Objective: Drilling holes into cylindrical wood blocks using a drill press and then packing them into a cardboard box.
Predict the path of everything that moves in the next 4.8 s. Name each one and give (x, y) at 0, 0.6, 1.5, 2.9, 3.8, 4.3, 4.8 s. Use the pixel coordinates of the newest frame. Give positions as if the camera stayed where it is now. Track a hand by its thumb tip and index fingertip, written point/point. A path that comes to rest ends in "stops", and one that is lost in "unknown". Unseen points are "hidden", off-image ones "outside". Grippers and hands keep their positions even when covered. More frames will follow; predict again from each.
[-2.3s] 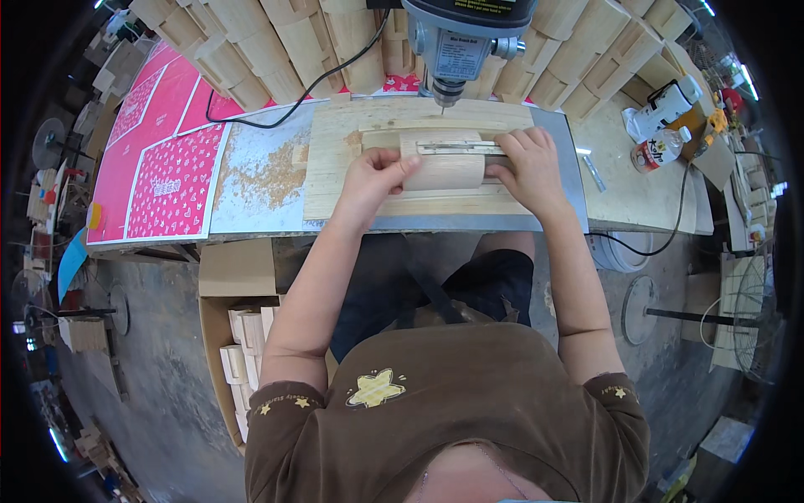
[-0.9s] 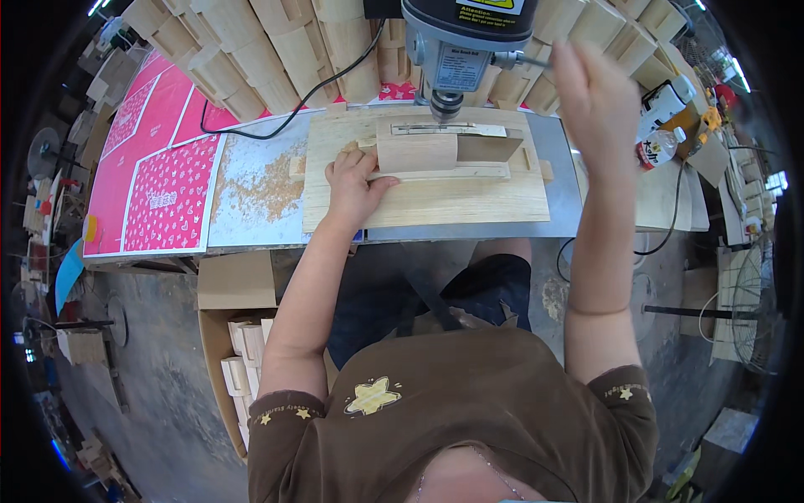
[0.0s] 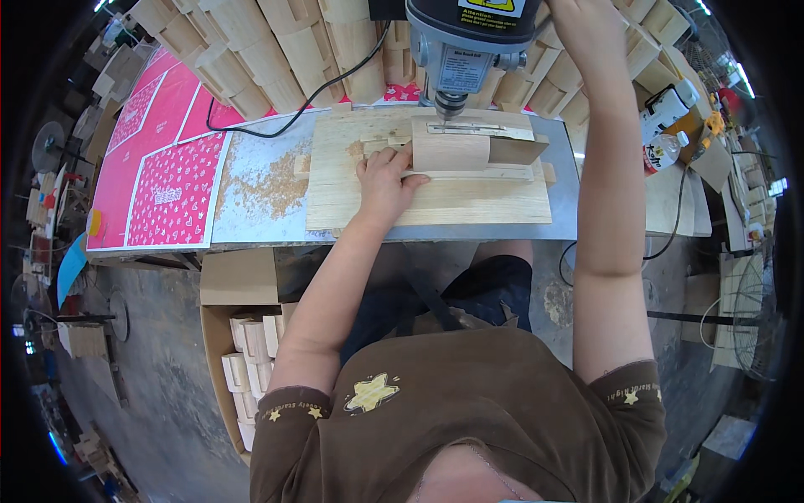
cylindrical wood block: (450, 145) (447, 145) (398, 158) (344, 237) (424, 144) stops
wooden drilling jig: (499, 156) (495, 155) (461, 166) (450, 231) (469, 154) stops
drill press feed handle with red knob: (543, 24) (522, 95) hidden hidden (543, 10) (543, 10) (530, 81)
left hand: (423, 178)/(412, 147) (422, 182)/(410, 147) (375, 186)/(361, 166) (307, 226)/(306, 238) (408, 182)/(386, 145) (398, 181)/(387, 147) (398, 181)/(386, 148)
right hand: outside (519, 123)/(517, 121) (494, 156)/(497, 135) (499, 223)/(494, 197) (470, 144)/(471, 119) outside (533, 108)/(531, 111)

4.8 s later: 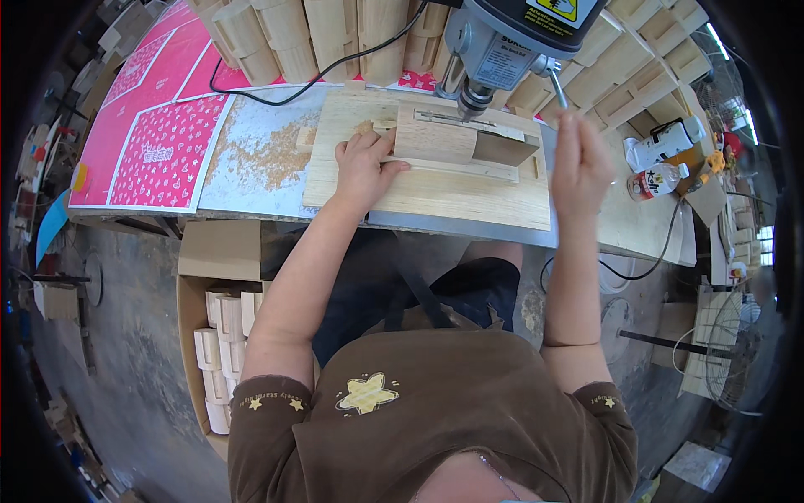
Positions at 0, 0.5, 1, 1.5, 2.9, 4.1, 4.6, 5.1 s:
cylindrical wood block: (436, 135) (440, 136) (461, 140) (463, 139) (184, 297) (201, 310) stops
wooden drilling jig: (485, 152) (489, 152) (507, 157) (508, 157) (455, 191) (460, 182) (461, 180) (452, 191)
drill press feed handle with red knob: (559, 91) (579, 63) (561, 84) (570, 86) hidden hidden hidden hidden
left hand: (404, 168)/(397, 132) (413, 169)/(406, 134) (429, 169)/(422, 133) (428, 170)/(422, 134) (179, 306)/(186, 307) (210, 310)/(192, 318) (266, 283)/(232, 277) (263, 295)/(243, 286)
right hand: (560, 116)/(556, 119) (608, 40)/(598, 43) (577, 92)/(573, 97) (579, 84)/(577, 82) (506, 185)/(506, 167) (510, 183)/(514, 167) (511, 181)/(516, 164) (502, 189)/(507, 167)

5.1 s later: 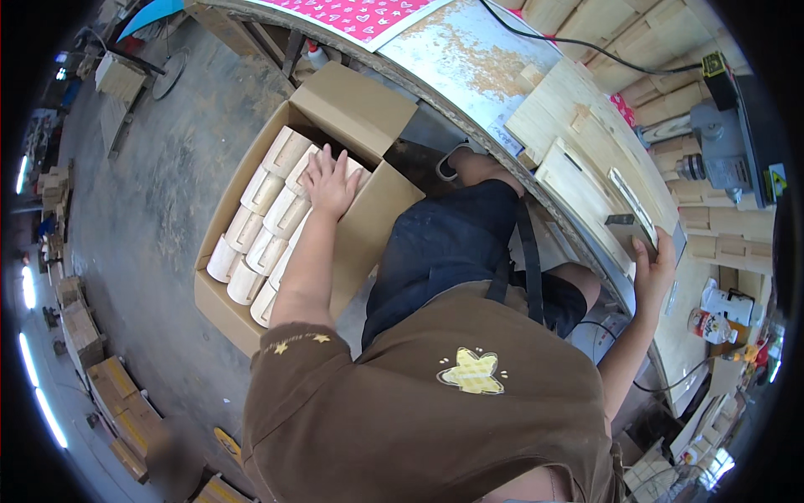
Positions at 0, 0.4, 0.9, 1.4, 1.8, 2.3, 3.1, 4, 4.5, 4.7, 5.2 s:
cylindrical wood block: outside outside outside outside outside outside outside outside (593, 134) (588, 173) (629, 209)
wooden drilling jig: (603, 210) (598, 206) (579, 264) (590, 286) (599, 288) (600, 296) (623, 228) (612, 228) (619, 219) (620, 224) (635, 241)
left hand: (356, 173)/(340, 153) (365, 239)/(341, 199) (475, 147)/(464, 106) (585, 144)/(586, 134) (593, 150)/(595, 132) (589, 151)/(580, 117) (527, 70)/(513, 43) outside (563, 150)/(591, 88) (557, 179)/(595, 140) (610, 216)/(636, 166)
right hand: (639, 239)/(653, 226) (637, 238)/(652, 224) (626, 293)/(642, 284) (623, 323)/(638, 315) (628, 326)/(644, 318) (627, 335)/(644, 329) (648, 271)/(664, 264) (641, 268)/(657, 260) (647, 251)/(660, 245) (646, 244)/(658, 237) (642, 245)/(657, 236)

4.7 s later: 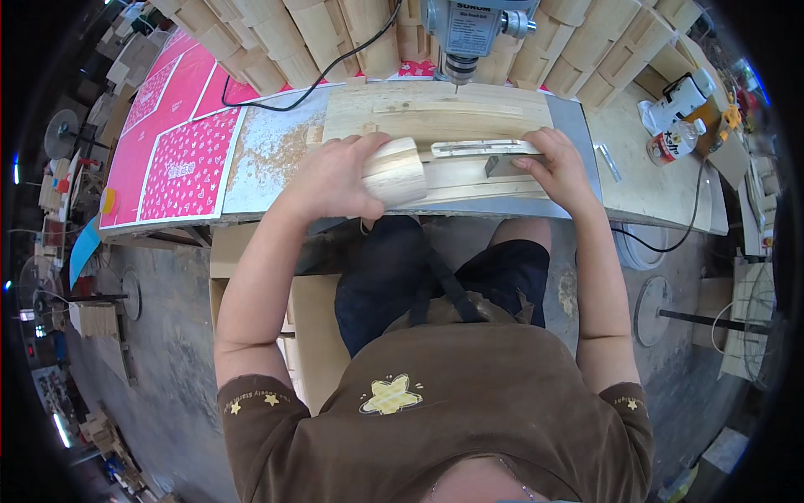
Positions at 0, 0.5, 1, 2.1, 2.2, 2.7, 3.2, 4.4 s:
cylindrical wood block: (391, 174) (459, 158) (447, 118) (431, 120) (434, 120) (450, 119) (462, 115) (399, 137)
wooden drilling jig: (477, 170) (506, 167) (491, 130) (482, 131) (485, 130) (500, 132) (510, 125) (480, 141)
drill press feed handle with red knob: outside outside outside (537, 41) (535, 51) (541, 5) (537, 50) outside
left hand: (371, 205)/(381, 139) (448, 180)/(431, 118) (427, 158)/(407, 120) (407, 154)/(398, 131) (408, 154)/(400, 130) (424, 152)/(416, 128) (435, 151)/(427, 120) (380, 160)/(365, 146)
right hand: (517, 160)/(523, 142) (517, 163)/(522, 141) (504, 125)/(509, 100) (549, 50)/(548, 48) (533, 82)/(530, 72) outside (539, 79)/(538, 85) (519, 132)/(524, 114)

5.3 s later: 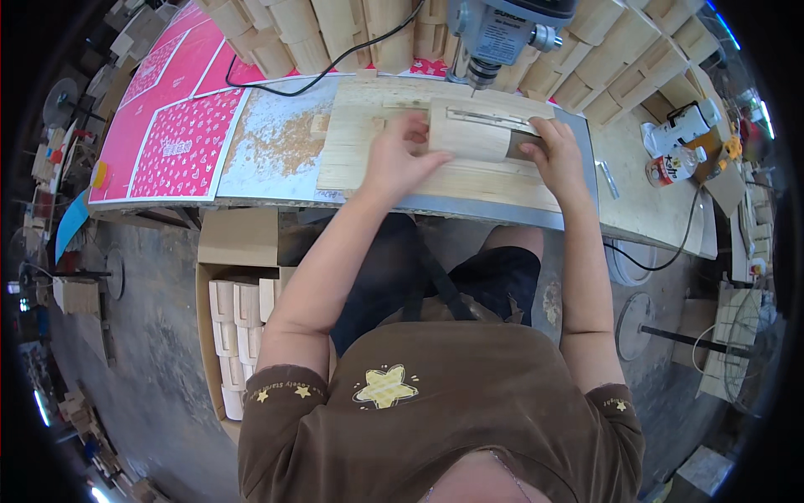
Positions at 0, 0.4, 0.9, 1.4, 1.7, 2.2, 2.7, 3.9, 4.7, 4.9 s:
cylindrical wood block: (469, 131) (447, 118) (446, 119) (447, 118) (462, 119) (478, 123) (476, 119) (422, 141) (449, 114) (449, 114)
wooden drilling jig: (513, 150) (492, 133) (496, 133) (498, 134) (510, 135) (523, 139) (522, 136) (483, 160) (496, 133) (498, 134)
drill press feed handle with red knob: outside outside (579, 9) (552, 73) (578, 23) (561, 69) (578, 20) outside stops
left hand: (446, 145)/(422, 126) (423, 150)/(405, 112) (420, 150)/(409, 114) (420, 150)/(410, 116) (433, 150)/(423, 116) (450, 153)/(437, 117) (449, 151)/(437, 114) (406, 116)/(395, 140) (417, 152)/(406, 114) (419, 154)/(407, 116)
right hand: (521, 144)/(527, 121) (505, 126)/(511, 101) outside (535, 106)/(534, 105) outside/(597, 3) (560, 101)/(553, 98) outside (521, 152)/(528, 133) (514, 113)/(527, 86) (608, 12)/outside

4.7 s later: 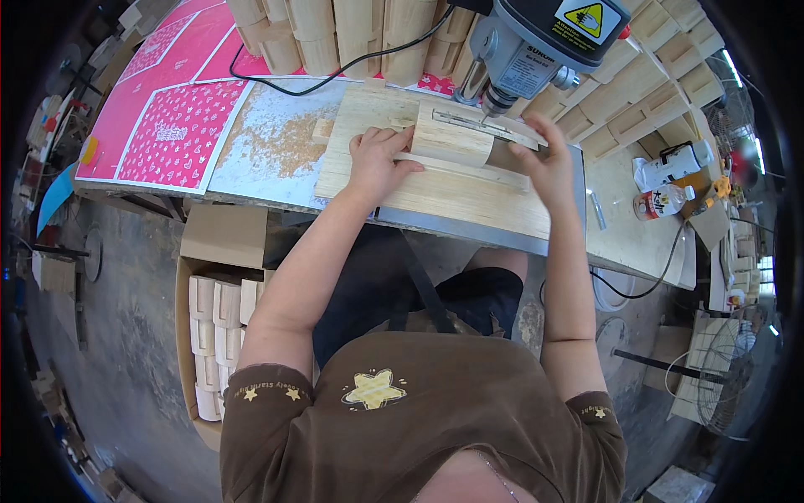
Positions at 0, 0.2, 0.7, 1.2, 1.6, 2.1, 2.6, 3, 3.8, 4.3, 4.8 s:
cylindrical wood block: (454, 135) (453, 134) (454, 137) (466, 139) (478, 143) (477, 143) (486, 145) (364, 147) (173, 121) stops
wooden drilling jig: (498, 158) (498, 159) (500, 159) (510, 162) (520, 166) (519, 166) (527, 171) (492, 179) (492, 192) (470, 181) (470, 181)
drill press feed handle with red knob: (612, 44) (612, 44) (579, 107) (606, 65) (584, 96) (583, 102) hidden hidden hidden hidden hidden
left hand: (417, 168)/(410, 129) (418, 170)/(412, 131) (419, 171)/(413, 132) (429, 170)/(423, 134) (443, 174)/(439, 137) (441, 174)/(436, 137) (458, 169)/(443, 136) (344, 178)/(327, 146) (171, 129)/(151, 117) (264, 296)/(239, 291) (270, 260)/(258, 267)
right hand: (518, 141)/(534, 116) (626, 58)/(634, 45) (580, 134)/(573, 131) (624, 31)/(620, 38) (608, 96)/(603, 104) (597, 110)/(588, 110) (564, 111)/(566, 95) (539, 190)/(544, 175) (562, 203)/(564, 187) (456, 219)/(452, 211) (445, 256)/(445, 250)

